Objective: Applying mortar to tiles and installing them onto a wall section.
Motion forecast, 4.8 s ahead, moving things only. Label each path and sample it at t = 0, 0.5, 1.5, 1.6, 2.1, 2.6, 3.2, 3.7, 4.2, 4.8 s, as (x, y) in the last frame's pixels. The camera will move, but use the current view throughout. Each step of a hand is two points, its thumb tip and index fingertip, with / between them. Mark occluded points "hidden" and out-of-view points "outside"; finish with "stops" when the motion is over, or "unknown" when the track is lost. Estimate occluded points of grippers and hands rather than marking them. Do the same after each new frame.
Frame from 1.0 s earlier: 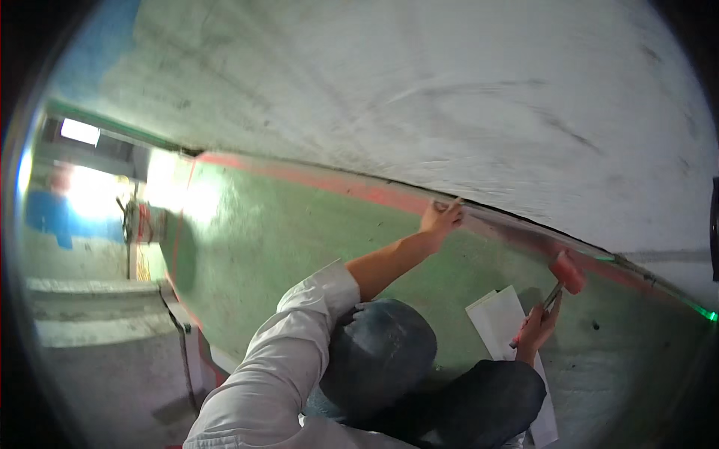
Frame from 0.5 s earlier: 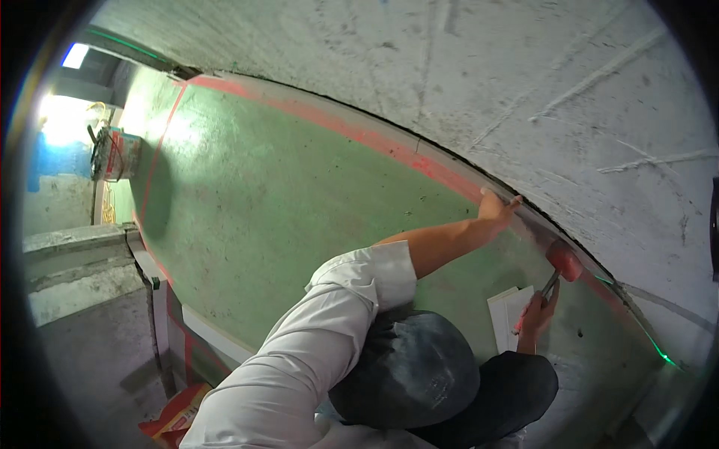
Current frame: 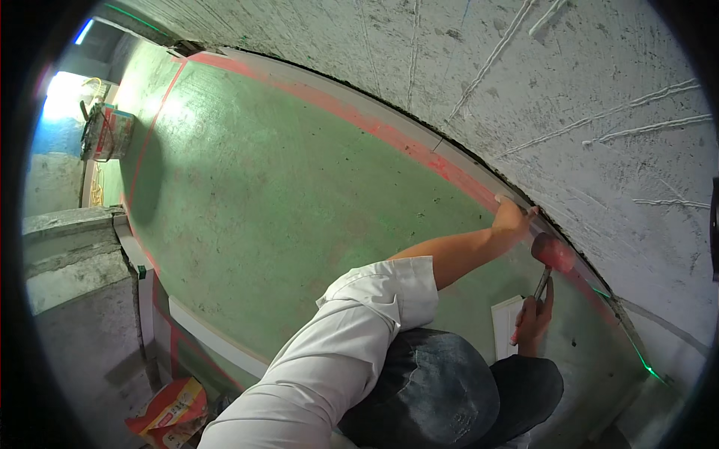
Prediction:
red rubber mallet: (548, 267) (486, 273) (472, 298) stops
long white skirting tile: (512, 340) (512, 340) (503, 345) (507, 347) (518, 364) (575, 405) hidden hidden outside outside
left hand: (532, 201)/(514, 196) (529, 201)/(494, 193) (491, 260)/(489, 253) (492, 261)/(490, 254) (530, 304)/(522, 293) (598, 408)/(580, 391) unknown
right hand: (530, 296)/(547, 276) (492, 306)/(504, 281) (496, 368)/(526, 347) (498, 369)/(528, 349) (506, 381)/(540, 363) (541, 420)/(590, 395) outside outside outside outside

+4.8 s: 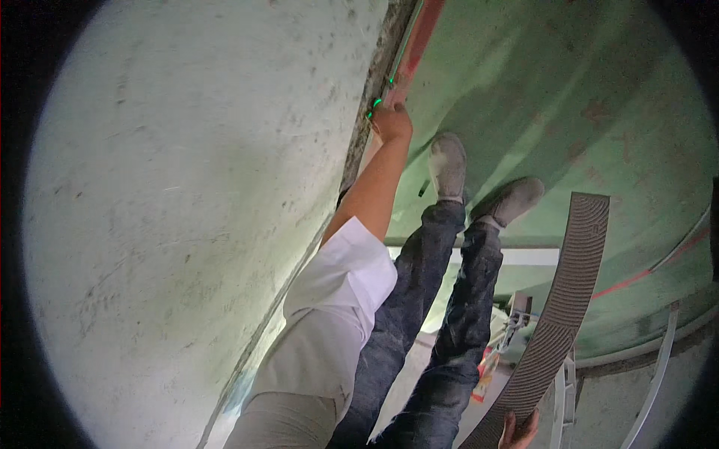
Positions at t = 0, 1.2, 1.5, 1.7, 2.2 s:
long white skirting tile: (557, 331) (527, 376) (472, 416) (460, 411) (389, 383)
small dark piece: hidden (530, 410) outside outside hidden
left hand: (398, 108)/(389, 108) (542, 419)/(542, 404) unknown
right hand: (510, 419)/(523, 407) (497, 413)/(507, 406) (458, 427)/(464, 421) (423, 418)/(428, 413) (357, 387)/(359, 377)

